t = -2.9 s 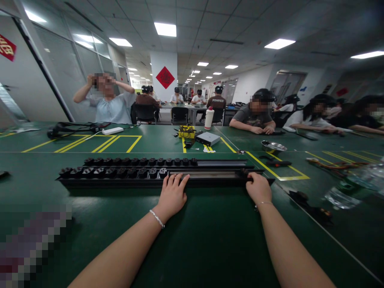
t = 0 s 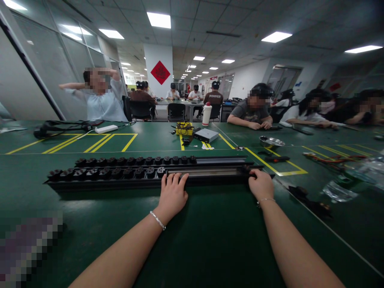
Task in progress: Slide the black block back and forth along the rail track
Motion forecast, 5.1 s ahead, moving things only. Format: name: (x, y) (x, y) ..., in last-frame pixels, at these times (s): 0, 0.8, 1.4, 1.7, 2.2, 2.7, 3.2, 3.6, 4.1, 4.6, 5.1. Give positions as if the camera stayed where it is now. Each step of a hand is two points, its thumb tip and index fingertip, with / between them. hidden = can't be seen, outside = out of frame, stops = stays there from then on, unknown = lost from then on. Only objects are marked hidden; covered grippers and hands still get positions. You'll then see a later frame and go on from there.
right hand: (254, 178)/(249, 174) (255, 178)/(251, 174) (254, 179)/(252, 173) (253, 180)/(254, 172) (253, 179)/(254, 172) (254, 179)/(254, 173) stops

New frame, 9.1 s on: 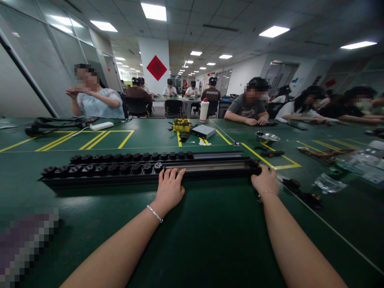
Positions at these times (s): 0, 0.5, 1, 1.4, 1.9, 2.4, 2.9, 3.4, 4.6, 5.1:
black sliding block: (254, 166) (255, 166) (255, 166) (256, 166) (259, 166) (261, 166) (261, 166) (260, 166) (261, 166) (263, 166)

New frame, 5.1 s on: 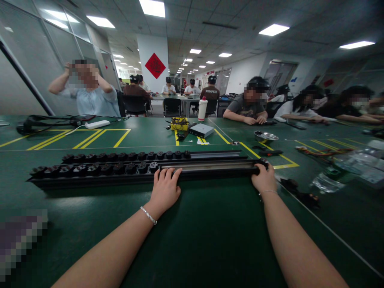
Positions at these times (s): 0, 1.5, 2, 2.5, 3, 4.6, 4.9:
black sliding block: (261, 166) (265, 166) (267, 165) (276, 165) (291, 179) (282, 176) (283, 176)
left hand: (177, 185)/(182, 169) (177, 185)/(181, 169) (177, 185)/(182, 169) (177, 185)/(181, 169) (177, 185)/(181, 169) (174, 176)/(168, 160) (171, 179)/(166, 165)
right hand: (254, 175)/(254, 166) (255, 174)/(259, 164) (257, 173)/(262, 163) (258, 173)/(270, 165) (269, 172)/(282, 173) (260, 174)/(267, 168) (259, 173)/(270, 166)

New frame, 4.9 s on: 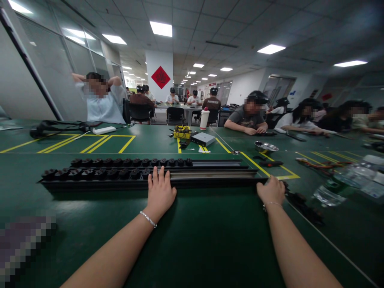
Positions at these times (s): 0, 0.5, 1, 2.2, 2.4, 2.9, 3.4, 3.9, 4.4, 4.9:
black sliding block with silver-marked top: (157, 173) (157, 172) (158, 173) (170, 173) (171, 173) (171, 174) stops
right hand: (260, 183)/(271, 177) (215, 180)/(215, 167) (205, 188)/(199, 176) stops

